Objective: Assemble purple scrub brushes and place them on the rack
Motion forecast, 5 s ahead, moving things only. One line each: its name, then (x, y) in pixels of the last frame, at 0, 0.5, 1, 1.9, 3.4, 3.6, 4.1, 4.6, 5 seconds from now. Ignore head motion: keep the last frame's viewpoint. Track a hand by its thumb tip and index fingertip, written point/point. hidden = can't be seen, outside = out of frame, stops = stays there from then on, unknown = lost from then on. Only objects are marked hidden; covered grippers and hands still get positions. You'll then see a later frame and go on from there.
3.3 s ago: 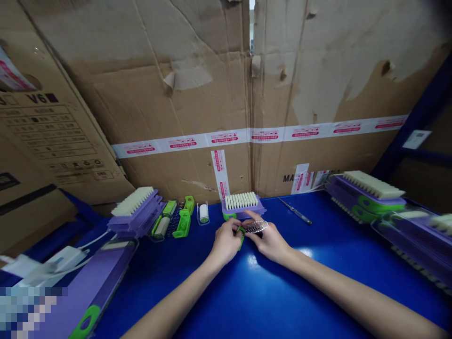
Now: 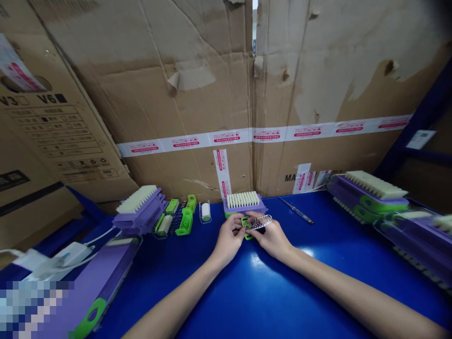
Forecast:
metal coil spring: (261, 222) (261, 228) (260, 231) (260, 240) (268, 229) (268, 225) (268, 220) (249, 215) (245, 211)
left hand: (248, 227)/(246, 218) (246, 229)/(246, 217) (247, 230)/(246, 217) (250, 233)/(253, 218) (255, 238)/(245, 218) (254, 238)/(243, 217) (247, 234)/(246, 219) (253, 234)/(245, 234) (248, 233)/(247, 236)
right hand: (249, 229)/(244, 214) (249, 228)/(242, 222) (251, 231)/(244, 227) (250, 228)/(242, 217) (248, 229)/(247, 224) (247, 227)/(248, 221) (247, 224)/(250, 218) (246, 226)/(249, 209) (248, 227)/(247, 210)

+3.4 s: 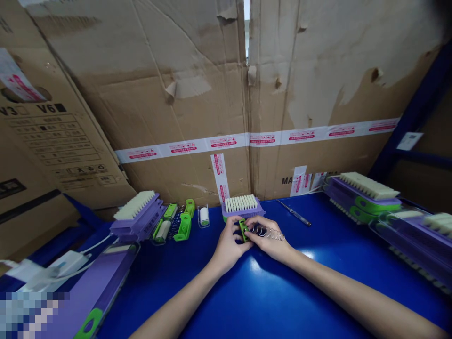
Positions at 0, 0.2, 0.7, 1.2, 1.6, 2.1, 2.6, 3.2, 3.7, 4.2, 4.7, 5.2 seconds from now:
green plastic end plate: (243, 231) (242, 230) (242, 231) (247, 234) (253, 231) hidden hidden hidden (249, 233) stops
metal coil spring: (266, 233) (266, 228) (265, 223) (247, 218) (243, 215) (250, 220) (254, 218) stops
left hand: (253, 242)/(243, 222) (253, 242)/(241, 221) (246, 238)/(244, 222) (251, 238)/(243, 238) (247, 237)/(246, 240) (247, 237)/(246, 239) (246, 236)/(246, 238) (245, 237)/(244, 242) (216, 233)/(213, 237) (207, 235)/(202, 228) (201, 234)/(196, 229) (202, 235)/(196, 232)
right hand: (246, 232)/(245, 227) (245, 230)/(246, 225) (245, 228)/(248, 222) (244, 229)/(247, 213) (247, 231)/(245, 214) (246, 228)/(246, 213) (245, 227)/(248, 210) (246, 230)/(252, 210) (248, 233)/(253, 211) stops

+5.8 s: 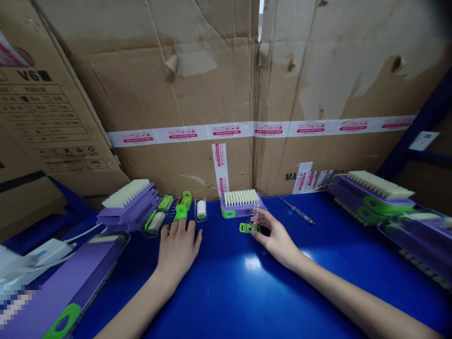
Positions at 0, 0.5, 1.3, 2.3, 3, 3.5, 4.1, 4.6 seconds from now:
purple scrub brush body: (242, 202) (242, 202) (242, 202) (238, 210) (235, 207) (233, 209) (237, 216) (234, 216)
green plastic end plate: (249, 228) (249, 229) (255, 225) (289, 201) (304, 187) (300, 225) (252, 219) (236, 212)
metal coil spring: (254, 213) (254, 213) (262, 202) (269, 200) (271, 185) (261, 218) hidden hidden
left hand: (198, 229)/(192, 228) (199, 228)/(195, 223) (214, 227)/(213, 215) (242, 216)/(234, 192) (237, 218)/(222, 192) (235, 217)/(222, 197) (244, 224)/(231, 202) (239, 221)/(226, 202)
right hand: (252, 231)/(252, 211) (250, 235)/(249, 210) (254, 227)/(257, 206) (283, 204)/(289, 191) (296, 196)/(309, 173) (289, 231)/(306, 210) (255, 228)/(249, 211) (243, 221)/(239, 211)

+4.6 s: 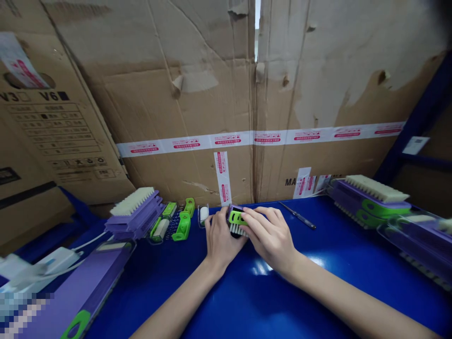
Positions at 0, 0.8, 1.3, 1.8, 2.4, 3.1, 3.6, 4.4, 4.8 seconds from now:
purple scrub brush body: (237, 221) (241, 221) (248, 220) (247, 219) (249, 218) stops
green plastic end plate: (239, 218) (243, 216) (250, 217) (247, 215) (246, 214) (249, 207) (248, 209) stops
white and green sponge head: (204, 215) (204, 215) (204, 215) (204, 215) (204, 215) (205, 210) (225, 223) (212, 227) (213, 226)
clear plastic cover: (203, 219) (203, 219) (203, 219) (203, 219) (203, 219) (204, 210) (227, 221) (219, 225) (220, 222)
left hand: (241, 226)/(229, 207) (241, 226)/(231, 209) (250, 235)/(239, 209) (252, 236)/(235, 205) (250, 233)/(234, 208) (226, 220)/(214, 210) (230, 223)/(224, 213) (213, 206)/(213, 212) (214, 212)/(212, 209)
right hand: (246, 226)/(242, 216) (249, 229)/(246, 221) (256, 228)/(252, 209) (252, 228)/(254, 205) (258, 229)/(259, 201) stops

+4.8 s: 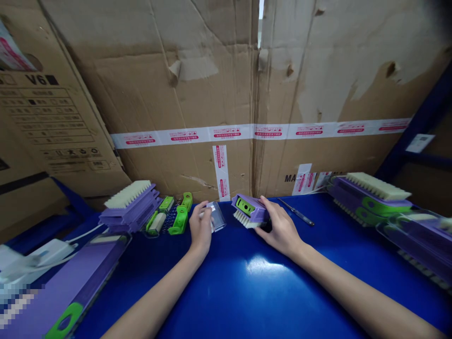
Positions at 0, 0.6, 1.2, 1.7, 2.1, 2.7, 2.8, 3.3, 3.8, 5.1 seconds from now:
purple scrub brush body: (249, 211) (249, 211) (252, 211) (252, 211) (256, 217) (258, 218) (258, 218) (255, 215) stops
green plastic end plate: (245, 206) (243, 207) (236, 211) hidden hidden hidden hidden hidden hidden hidden
white and green sponge head: (210, 220) (210, 218) (219, 220) (226, 221) (233, 223) (229, 216) stops
clear plastic cover: (217, 217) (222, 215) (220, 207) stops
left hand: (211, 206)/(209, 203) (223, 208)/(218, 207) (234, 222)/(240, 216) (240, 224)/(242, 218) (244, 231)/(249, 227) (228, 221)/(232, 207) (228, 219)/(229, 206) (228, 212)/(226, 203) (227, 212)/(226, 203) (231, 215)/(229, 204)
right hand: (258, 223)/(260, 195) (258, 223)/(259, 195) (260, 221)/(253, 198) (251, 229)/(252, 202) (258, 228)/(254, 201) (251, 236)/(250, 203) (250, 236)/(249, 203) (254, 225)/(247, 207) (256, 225)/(246, 207) (266, 207)/(268, 193)

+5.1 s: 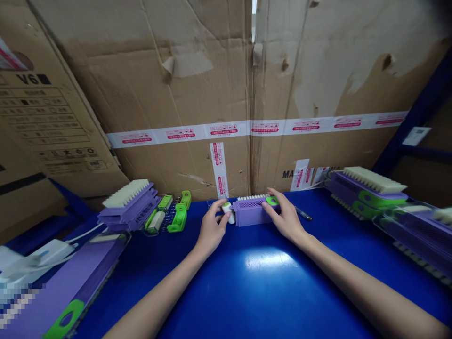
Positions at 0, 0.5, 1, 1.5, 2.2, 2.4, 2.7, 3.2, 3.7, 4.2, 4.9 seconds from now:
white and green sponge head: (228, 212) (229, 213) (230, 216) (234, 218) (237, 220) (238, 219) (237, 217) (238, 215) stops
clear plastic cover: (215, 202) (215, 202) (215, 202) (215, 202) (215, 202) (215, 202) (215, 202) (215, 202) (219, 206) (225, 207) (230, 218)
left hand: (230, 211)/(228, 201) (231, 214)/(228, 203) (233, 217)/(232, 204) (236, 220)/(238, 207) (240, 224)/(242, 210) (240, 224)/(241, 207) (241, 220)/(236, 205) (226, 210)/(225, 214) (217, 213)/(211, 197) (220, 214)/(221, 208) (233, 222)/(235, 210)
right hand: (264, 203)/(266, 189) (257, 211)/(261, 192) (257, 211)/(262, 192) (249, 224)/(245, 202) (248, 224)/(247, 205) (247, 224)/(247, 203) (246, 223)/(246, 200) (247, 221)/(249, 199) (248, 220)/(249, 200) (249, 220)/(249, 200) (251, 214)/(256, 195)

